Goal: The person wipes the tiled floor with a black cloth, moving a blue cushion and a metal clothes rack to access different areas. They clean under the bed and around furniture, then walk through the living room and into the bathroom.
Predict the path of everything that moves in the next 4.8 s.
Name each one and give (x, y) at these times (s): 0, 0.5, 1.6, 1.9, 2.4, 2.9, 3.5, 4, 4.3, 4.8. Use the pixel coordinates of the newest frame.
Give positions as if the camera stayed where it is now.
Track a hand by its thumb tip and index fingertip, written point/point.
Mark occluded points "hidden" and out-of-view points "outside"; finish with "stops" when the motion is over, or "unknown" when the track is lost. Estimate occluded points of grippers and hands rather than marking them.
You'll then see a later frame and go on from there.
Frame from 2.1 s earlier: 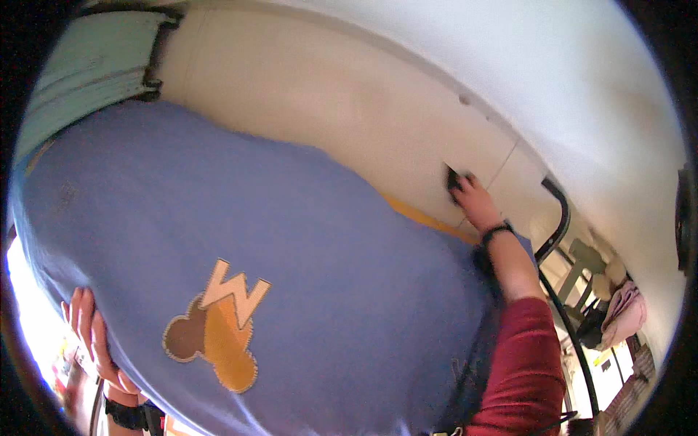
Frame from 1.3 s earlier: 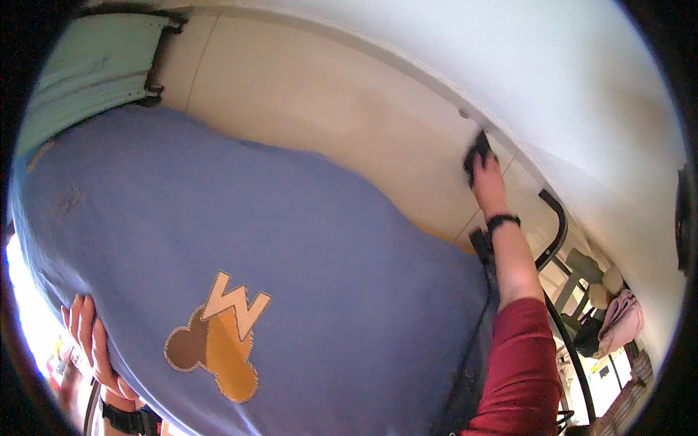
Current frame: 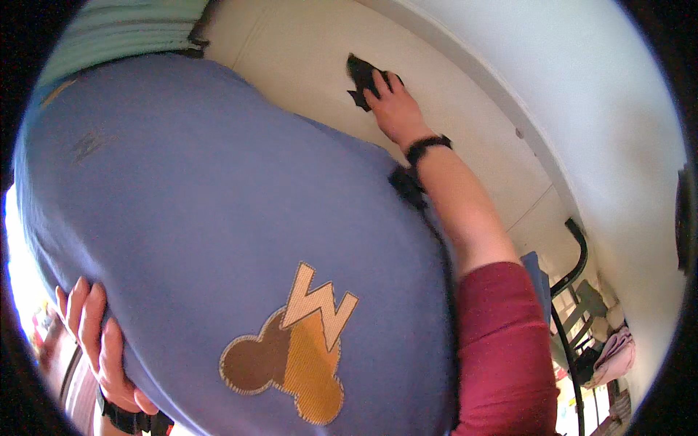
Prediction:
black cloth: (366, 81) (529, 223) (403, 106) (464, 158) (524, 224) (586, 328) outside outside outside outside
left hand: (143, 391)/(106, 313) (135, 367)/(104, 290) (135, 374)/(99, 296) (131, 373)/(92, 291) (154, 344)/(128, 262) (171, 313)/(153, 245) (202, 160)/(191, 125) (296, 386)/(320, 363) outside (412, 394)/(413, 377)
right hand: (382, 105)/(370, 91) (525, 240)/(532, 219) (414, 133)/(399, 114) (472, 175)/(469, 163) (526, 230)/(533, 219) (588, 347)/(591, 328) outside outside outside outside

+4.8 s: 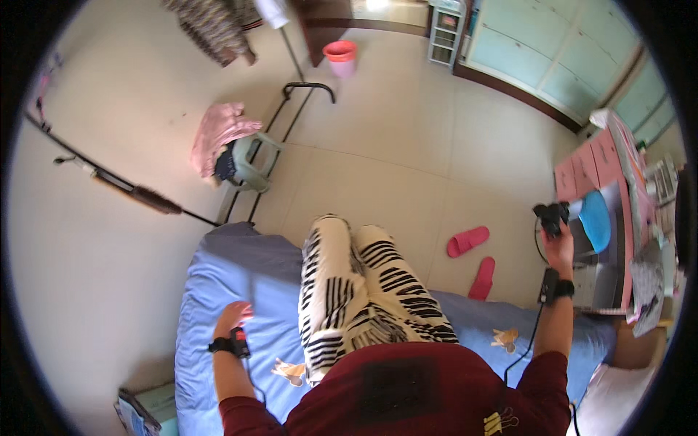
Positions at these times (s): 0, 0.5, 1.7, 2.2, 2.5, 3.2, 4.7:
black cloth: (552, 217) (511, 187) (527, 240) (499, 245) (503, 264) (544, 341) (537, 279)
left hand: (247, 305)/(249, 306) (264, 302)/(271, 313) (254, 295)/(257, 304) (297, 191)/(300, 195) (379, 158)/(378, 164) (537, 194)/(530, 199) (583, 202)/(580, 204)
right hand: (561, 219)/(555, 212) (523, 190)/(517, 183) (534, 245)/(531, 241) (503, 250)/(503, 246) (507, 269)/(506, 269) (543, 357)/(544, 344) (540, 285)/(537, 285)

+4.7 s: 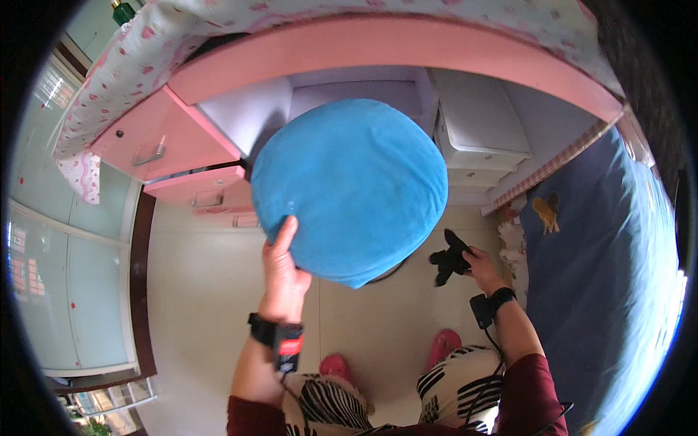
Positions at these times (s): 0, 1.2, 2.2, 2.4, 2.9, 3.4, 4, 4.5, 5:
black cloth: (450, 258) (417, 263) (399, 266) (456, 213) (459, 230) (483, 235) (444, 270) (453, 221) (482, 197)
metal stool with blue cushion: (349, 192) (190, 354) (198, 351) (200, 354) (199, 352) (197, 355) (184, 354) (193, 353) (192, 351)
left hand: (292, 218)/(293, 207) (153, 404)/(139, 402) (164, 381)/(154, 371) (168, 382)/(159, 371) (167, 382)/(158, 371) (162, 378)/(154, 369) (156, 383)/(147, 372) (162, 385)/(151, 375) (165, 384)/(154, 375)
right hand: (464, 253)/(460, 255) (425, 268)/(421, 255) (412, 266)/(407, 259) (452, 222)/(456, 213) (463, 239)/(462, 230) (488, 238)/(492, 228) (456, 271)/(450, 263) (451, 228)/(449, 221) (480, 209)/(482, 197)

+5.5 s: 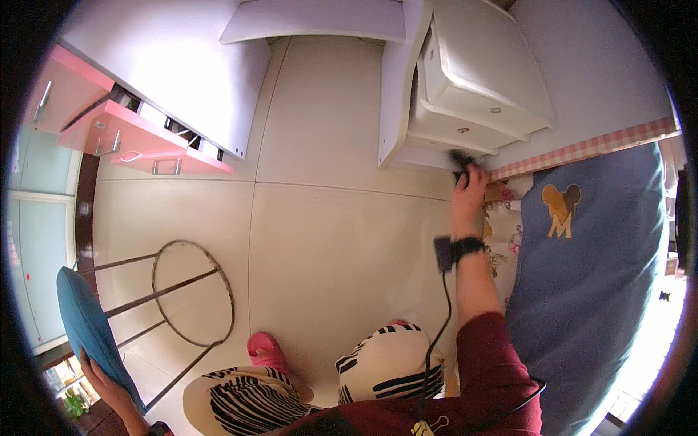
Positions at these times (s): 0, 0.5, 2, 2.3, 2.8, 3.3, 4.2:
black cloth: (462, 165) (438, 198) (344, 280) (452, 227) (479, 194) (397, 284) (360, 190)
left hand: (90, 361)/(82, 349) (89, 361)/(81, 348) (85, 353)/(77, 339) (80, 351)/(73, 338) (71, 349)/(66, 337) (78, 350)/(71, 336) (111, 354)/(81, 335)
right hand: (464, 176)/(469, 167) (444, 204)/(446, 194) (355, 284)/(345, 280) (448, 240)/(448, 228) (474, 213)/(478, 197) (406, 298)/(407, 282) (361, 207)/(360, 200)

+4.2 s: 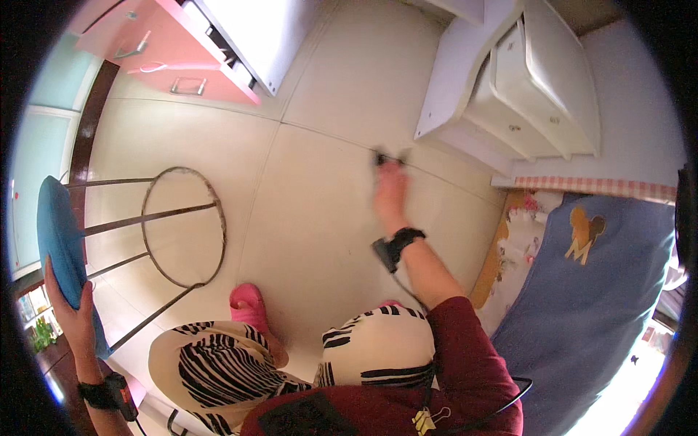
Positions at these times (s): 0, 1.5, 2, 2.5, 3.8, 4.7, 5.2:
black cloth: (387, 160) (316, 88) (298, 153) (279, 225) (394, 280) outside outside
metal stool with blue cushion: (74, 245) (91, 244) (96, 234) (103, 238) (116, 228) (133, 184) (133, 184)
left hand: (78, 283)/(50, 257) (98, 287)/(71, 247) (102, 275)/(73, 238) (108, 253)/(78, 227) (128, 240)/(103, 209) unknown
right hand: (384, 177)/(384, 170) (317, 108)/(308, 96) (307, 170)/(297, 163) (296, 228)/(282, 231) (403, 285)/(391, 267) outside outside

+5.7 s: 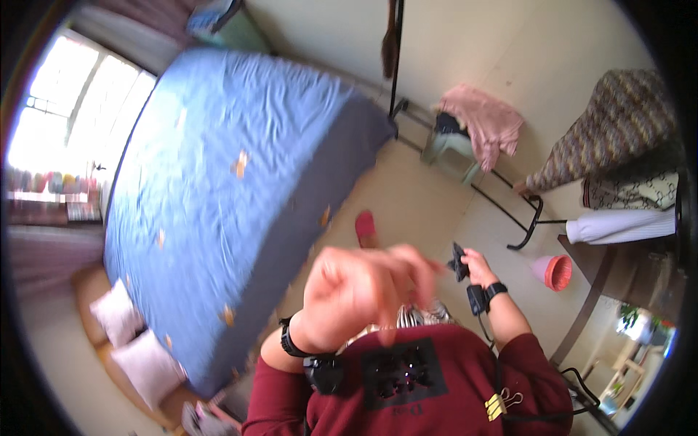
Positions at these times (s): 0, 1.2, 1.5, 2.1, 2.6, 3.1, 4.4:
black cloth: (458, 263) (459, 315) (440, 314) (457, 270) (438, 256) (443, 232) (457, 286)
black metal clothes rack: (395, 76) (390, 54) (393, 45) (407, 39) (425, 36) (426, 41) (495, 194)
left hand: (368, 300)/(393, 328) outside outside outside/(410, 7) (441, 8)/(438, 17) (445, 14)/(439, 26) (519, 178)/(512, 176)
right hand: (460, 258)/(454, 252) (464, 311)/(464, 309) (445, 315)/(444, 312) (464, 268)/(466, 264) (445, 253)/(448, 250) (449, 231)/(451, 227) (458, 289)/(461, 287)

